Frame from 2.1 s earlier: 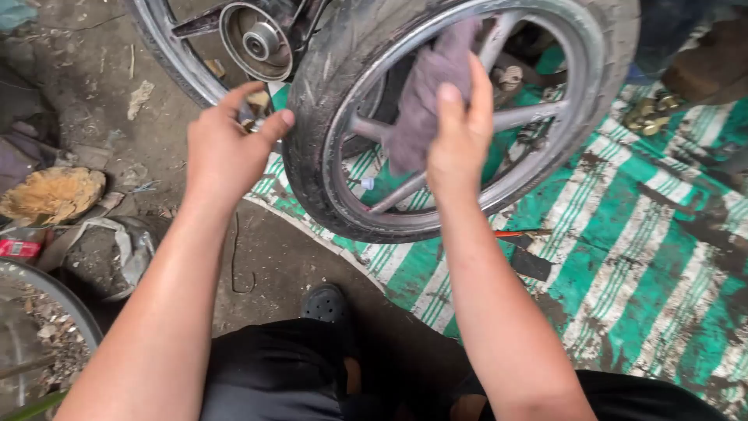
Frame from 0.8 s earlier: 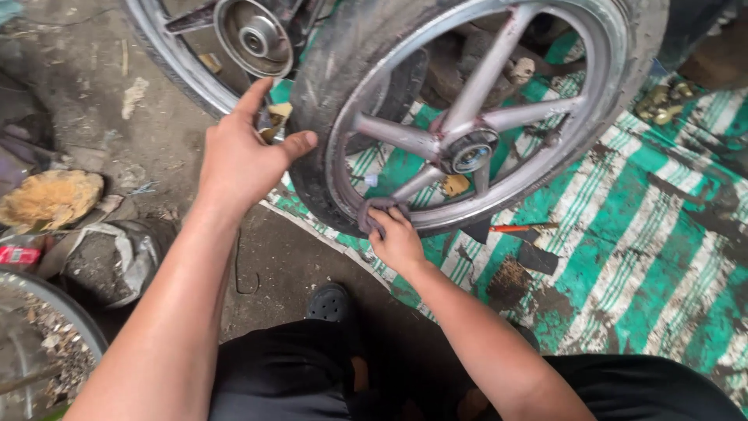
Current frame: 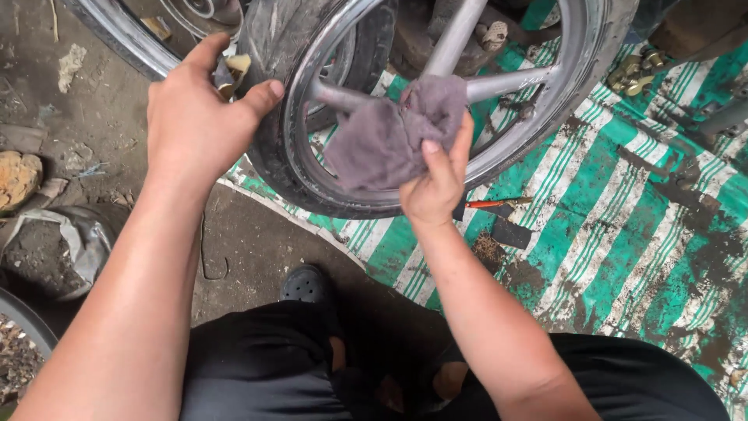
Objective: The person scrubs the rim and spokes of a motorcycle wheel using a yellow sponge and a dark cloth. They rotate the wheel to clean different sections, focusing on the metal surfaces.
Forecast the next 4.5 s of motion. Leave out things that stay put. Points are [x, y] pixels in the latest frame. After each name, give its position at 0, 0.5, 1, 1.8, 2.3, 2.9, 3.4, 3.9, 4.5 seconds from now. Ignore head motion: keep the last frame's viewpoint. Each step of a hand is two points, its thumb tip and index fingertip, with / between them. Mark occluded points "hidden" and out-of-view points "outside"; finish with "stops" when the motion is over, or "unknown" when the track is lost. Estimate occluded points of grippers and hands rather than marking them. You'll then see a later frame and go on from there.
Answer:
dark purple cloth: [395, 132] [327, 184] [437, 188] [542, 84] [472, 163] outside [532, 15] [486, 0] [510, 12]
flat yellow sponge: [234, 70] [243, 75] [237, 68] [269, 100] [274, 97] [285, 97] [282, 98] stops
left hand: [269, 92]/[218, 39] [273, 98]/[220, 39] [274, 96]/[221, 19] [309, 113]/[219, 42] [313, 119]/[226, 38] [319, 123]/[232, 42] stops
right hand: [428, 150]/[447, 100] [333, 204]/[327, 181] [440, 208]/[442, 179] [545, 96]/[542, 80] [470, 169]/[479, 161] [449, 7]/outside [544, 45]/outside [441, 3]/outside [523, 20]/outside

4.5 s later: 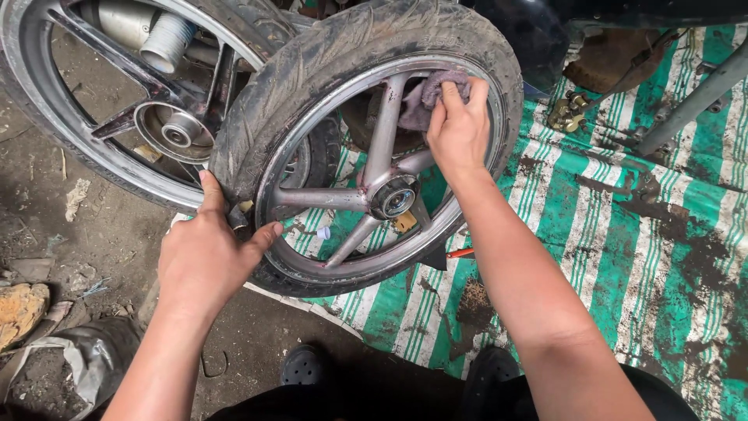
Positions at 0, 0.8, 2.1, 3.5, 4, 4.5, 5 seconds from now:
dark purple cloth: [430, 99] [445, 204] [405, 169] [402, 237] [353, 230] [375, 231] [346, 279]
left hand: [276, 226]/[194, 177] [276, 227]/[195, 177] [281, 224]/[208, 174] stops
right hand: [442, 103]/[442, 81] [449, 186]/[451, 176] [413, 203]/[404, 163] [371, 237]/[357, 214] [371, 252]/[344, 233] [385, 242]/[362, 220] [356, 254]/[377, 233]

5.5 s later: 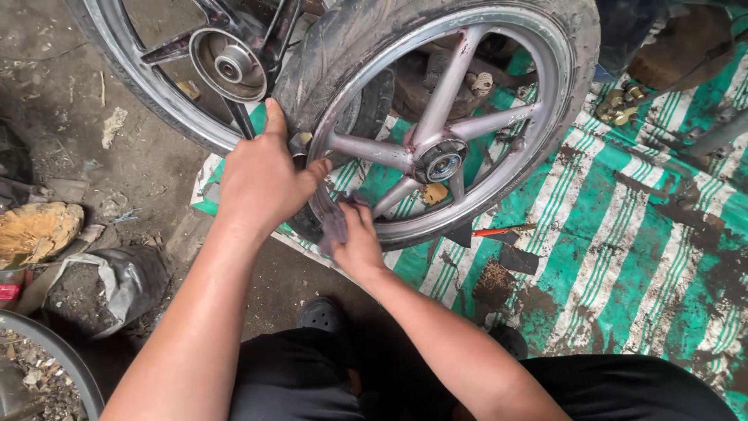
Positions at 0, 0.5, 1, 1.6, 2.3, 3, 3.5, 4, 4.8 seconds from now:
dark purple cloth: [334, 227] [353, 243] [386, 240] [422, 233] [547, 117] [446, 213] [458, 205] [448, 201] [476, 118]
flat yellow sponge: [300, 141] [295, 141] [284, 146] [288, 147] [288, 150] [287, 152] [294, 151] [294, 148] [301, 148]
left hand: [328, 167]/[272, 108] [307, 173]/[269, 110] [303, 173]/[268, 112] [298, 173]/[250, 110] [310, 170]/[249, 112] [309, 173]/[251, 114] [317, 173]/[256, 112] [320, 168]/[253, 107] [332, 167]/[262, 110]
right hand: [332, 241]/[341, 204] [359, 263]/[346, 226] [392, 268]/[372, 241] [414, 257]/[425, 221] [552, 130]/[547, 102] [450, 214]/[456, 195] [457, 211]/[473, 188] [449, 199]/[468, 188] [465, 162]/[457, 123]

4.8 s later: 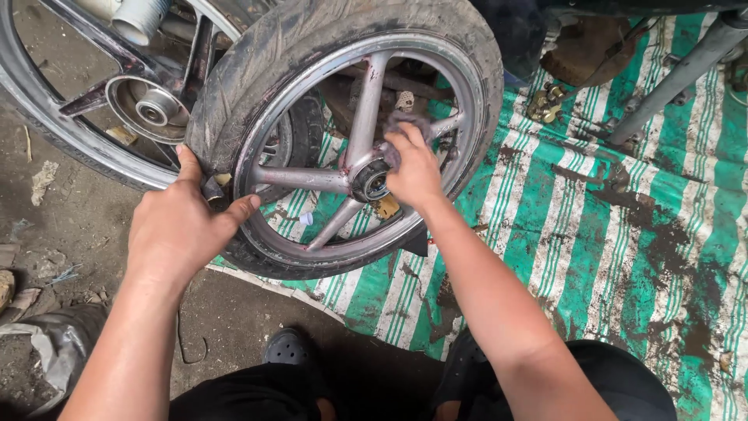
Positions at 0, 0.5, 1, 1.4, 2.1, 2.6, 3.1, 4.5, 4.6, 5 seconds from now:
motorcycle wheel with silver spokes and dusty tire: [348, 137] [348, 137] [348, 137] [333, 133] [341, 221] [442, 267] [540, 278] [360, 155] [348, 144] [351, 132]
dark purple cloth: [403, 131] [523, 351] [562, 315] [564, 321] [600, 262] [692, 338] [711, 366] [625, 273] [623, 272] [613, 278]
flat yellow sponge: [217, 184] [423, 204] [531, 247] [518, 261] [624, 194] [741, 276] outside [660, 210] [659, 208] [641, 210]
left hand: [251, 199]/[172, 151] [410, 225]/[430, 212] [457, 140]/[470, 132] outside/[368, 46] [339, 225]/[369, 188] [426, 219]/[458, 149] [584, 160]/[647, 175] [368, 89]/[359, 27] [357, 58]/[347, 2] [367, 21]/outside
right hand: [400, 174]/[387, 137] [472, 310]/[488, 308] [528, 274]/[551, 292] [516, 278]/[551, 301] [591, 216]/[599, 249] [706, 288]/[706, 331] [723, 315]/[730, 363] [630, 228]/[636, 263] [628, 226]/[640, 264] [610, 230]/[635, 275]

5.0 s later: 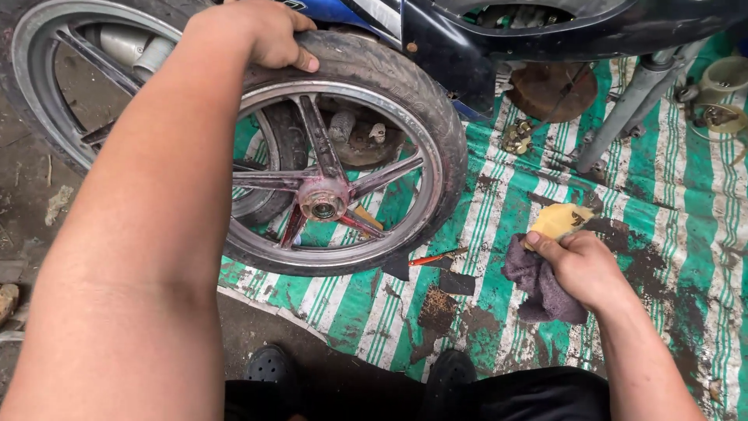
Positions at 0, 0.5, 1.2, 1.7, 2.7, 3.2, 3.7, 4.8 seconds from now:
dark purple cloth: [540, 282] [438, 328] [360, 138] [200, 164] [188, 175] [311, 263] [219, 253] [366, 260]
flat yellow sponge: [559, 221] [426, 268] [127, 216] [133, 212] [116, 213] [123, 210] [127, 208] [141, 202]
left hand: [315, 69]/[308, 26] [334, 279]/[327, 256] [115, 210]/[123, 206] [128, 207]/[141, 201] [111, 204]/[115, 210] [119, 201]/[127, 204] [123, 200]/[130, 204] [133, 197]/[144, 194]
right hand: [535, 239]/[558, 278] [412, 298]/[419, 305] [373, 136]/[398, 120] [209, 148]/[210, 140] [188, 171]/[199, 141] [311, 283]/[294, 266] [233, 261]/[223, 239] [371, 270]/[370, 264]

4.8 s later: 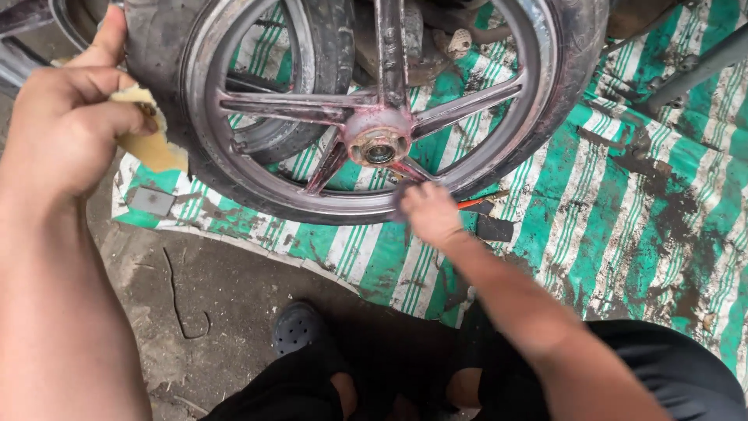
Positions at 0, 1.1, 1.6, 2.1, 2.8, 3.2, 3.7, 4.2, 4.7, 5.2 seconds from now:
dark purple cloth: [404, 199] [492, 150] [458, 179] [493, 20] [454, 161] [360, 186] [302, 155] [326, 175] [333, 157] [314, 158]
flat yellow sponge: [150, 131] [176, 131] [190, 140] [190, 121] [257, 108] [399, 185] [359, 167] [358, 163] [446, 88] [445, 21]
left hand: [136, 123]/[150, 118] [161, 122]/[165, 102] [181, 129]/[173, 113] [182, 112]/[182, 109] [260, 114]/[253, 108] [389, 190]/[376, 172] [348, 169]/[324, 161] [348, 163]/[335, 164] [364, 161]/[353, 161] [332, 177]/[329, 184]
right hand: [411, 211]/[409, 203] [504, 165]/[498, 152] [465, 191]/[473, 160] [500, 37]/outside [468, 165]/[485, 138] [406, 213]/[390, 145] [404, 196]/[415, 136] [406, 180]/[404, 142] [483, 65]/[476, 70] outside

